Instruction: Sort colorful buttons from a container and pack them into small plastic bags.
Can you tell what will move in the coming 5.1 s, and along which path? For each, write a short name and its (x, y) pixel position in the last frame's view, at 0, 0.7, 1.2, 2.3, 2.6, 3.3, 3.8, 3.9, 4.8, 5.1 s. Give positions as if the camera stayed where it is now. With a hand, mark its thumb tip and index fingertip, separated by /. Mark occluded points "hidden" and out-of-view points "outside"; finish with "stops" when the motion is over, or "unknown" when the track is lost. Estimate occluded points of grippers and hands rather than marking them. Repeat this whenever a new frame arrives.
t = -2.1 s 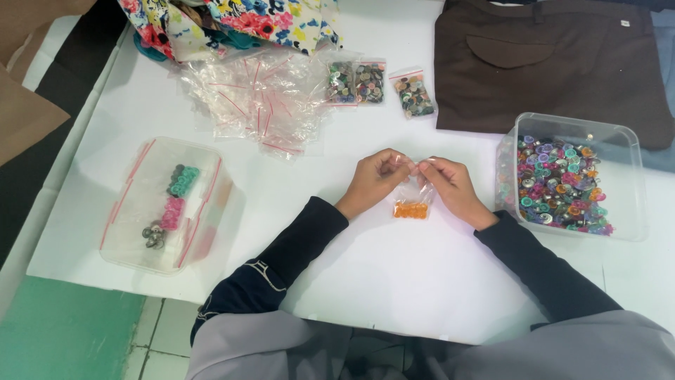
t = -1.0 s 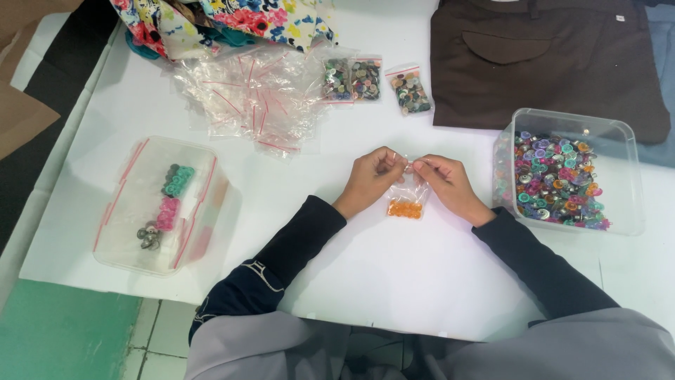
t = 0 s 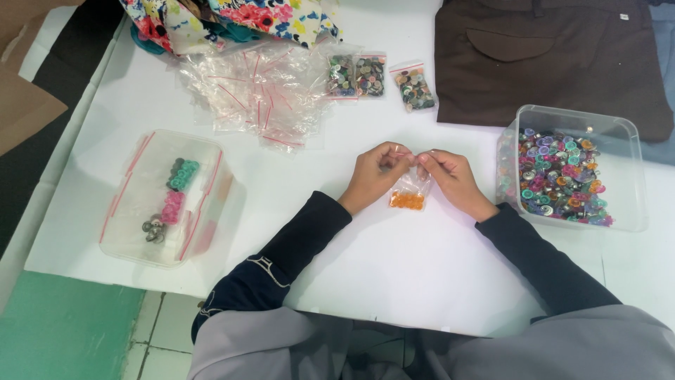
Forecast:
small zip bag of orange buttons: (409, 185) (352, 172) (170, 182) (151, 229) (152, 236) (165, 231) (164, 231) (166, 231) (168, 229) (164, 235)
left hand: (411, 158)/(409, 156) (336, 159)/(336, 155) (105, 215)/(109, 213) (94, 255)/(89, 255) (92, 253)/(87, 253) (122, 244)/(100, 228) (100, 243)/(93, 240) (100, 244)/(94, 241) (108, 245)/(92, 233) (110, 244)/(94, 231)
right hand: (422, 155)/(415, 169) (350, 147)/(345, 155) (147, 165)/(140, 167) (117, 222)/(114, 215) (155, 237)/(170, 230) (164, 244)/(163, 245) (168, 241)/(172, 239) (170, 238)/(173, 239) (172, 234)/(175, 232) (156, 235)/(162, 232)

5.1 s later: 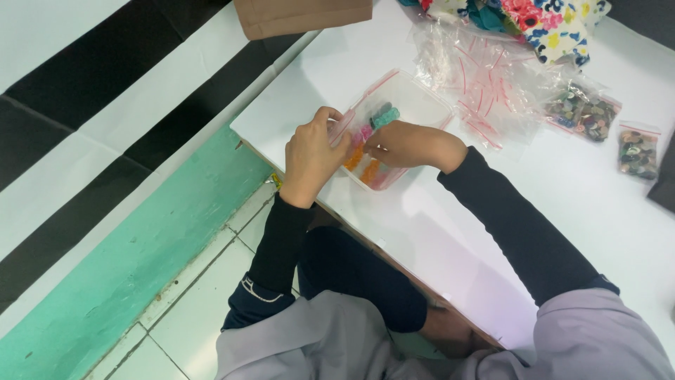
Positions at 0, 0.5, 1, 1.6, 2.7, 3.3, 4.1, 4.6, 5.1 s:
left hand: (348, 138)/(339, 121) (430, 136)/(427, 106) (525, 213)/(525, 194) outside outside outside outside outside outside
right hand: (374, 151)/(366, 151) (443, 129)/(441, 104) (537, 219)/(543, 195) outside outside outside outside outside outside

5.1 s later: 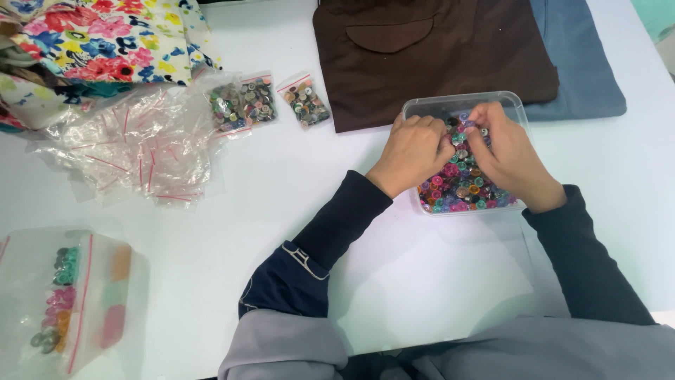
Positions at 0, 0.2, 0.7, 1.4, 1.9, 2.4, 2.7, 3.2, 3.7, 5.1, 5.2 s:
translucent purple button: hidden hidden hidden hidden hidden (319, 185) (330, 182) (338, 180) stops
translucent purple button: hidden hidden hidden hidden hidden (359, 196) (366, 173) (371, 170) (371, 170) (358, 172) (358, 172)
left hand: (447, 141)/(440, 140) (449, 136)/(447, 136) (459, 133)/(465, 121) (428, 143)/(433, 155) (437, 144)/(430, 149) (316, 187)/(314, 182) (327, 187)/(327, 178) (335, 187)/(334, 179) (334, 187)/(334, 176) (432, 192)/(423, 178) (426, 195)/(420, 178)
right hand: (466, 129)/(469, 120) (472, 120)/(469, 133) (463, 133)/(459, 128) (467, 128)/(464, 115) (447, 153)/(452, 148) (344, 208)/(335, 203) (354, 185)/(349, 178) (357, 183)/(351, 171) (358, 184)/(350, 172) (454, 166)/(447, 148) (449, 176)/(446, 164)

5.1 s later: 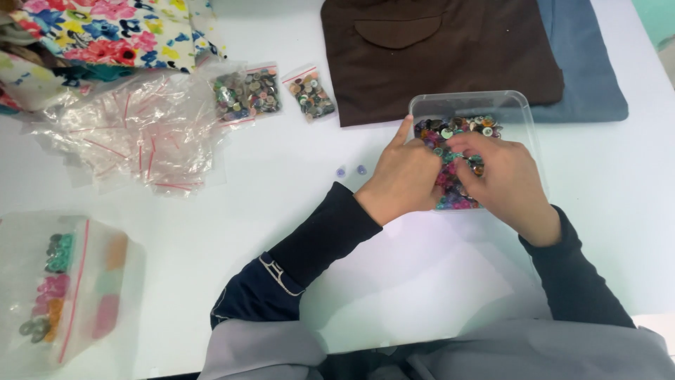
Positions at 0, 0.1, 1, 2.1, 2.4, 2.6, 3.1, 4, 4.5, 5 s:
translucent purple button: (341, 171) (341, 171) hidden (314, 171) (314, 171) (314, 171) (298, 177) stops
translucent purple button: (361, 170) (361, 170) (361, 170) (361, 170) (361, 170) (361, 170) (361, 170) (361, 170) (361, 170) (343, 169)
left hand: (434, 189)/(425, 175) (427, 192)/(421, 175) (356, 138)/(353, 148) (293, 175)/(297, 168) (295, 174)/(294, 169) (288, 172)/(288, 166) (272, 172)/(271, 171) (273, 179)/(271, 174) (276, 179)/(272, 171) (275, 178)/(276, 167)
right hand: (457, 163)/(450, 145) (450, 174)/(448, 162) (437, 160)/(429, 142) (315, 178)/(310, 169) (314, 179)/(313, 167) (315, 179)/(312, 169) (294, 182)/(300, 173) (295, 182)/(302, 173) (324, 180)/(329, 161) (331, 179)/(335, 171)

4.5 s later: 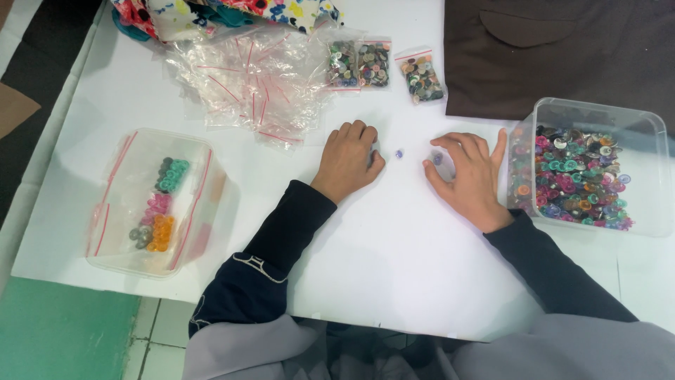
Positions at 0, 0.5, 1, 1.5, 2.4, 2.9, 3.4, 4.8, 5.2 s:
translucent purple button: (399, 154) (399, 154) (399, 154) (391, 151) (386, 146) stops
left hand: (375, 152)/(372, 144) (372, 152)/(375, 140) (398, 162)/(392, 142) (392, 156)/(390, 146) (395, 159)/(392, 143) (415, 168)/(416, 138) (507, 194)/(514, 161) (575, 140)/(570, 141) (584, 131)/(588, 133)
right hand: (424, 163)/(434, 146) (430, 164)/(435, 157) (426, 163)/(434, 150) (458, 163)/(454, 149) (463, 165)/(459, 144) (462, 171)/(481, 141) (471, 188)/(487, 157) (618, 170)/(615, 143) (622, 173)/(613, 143)

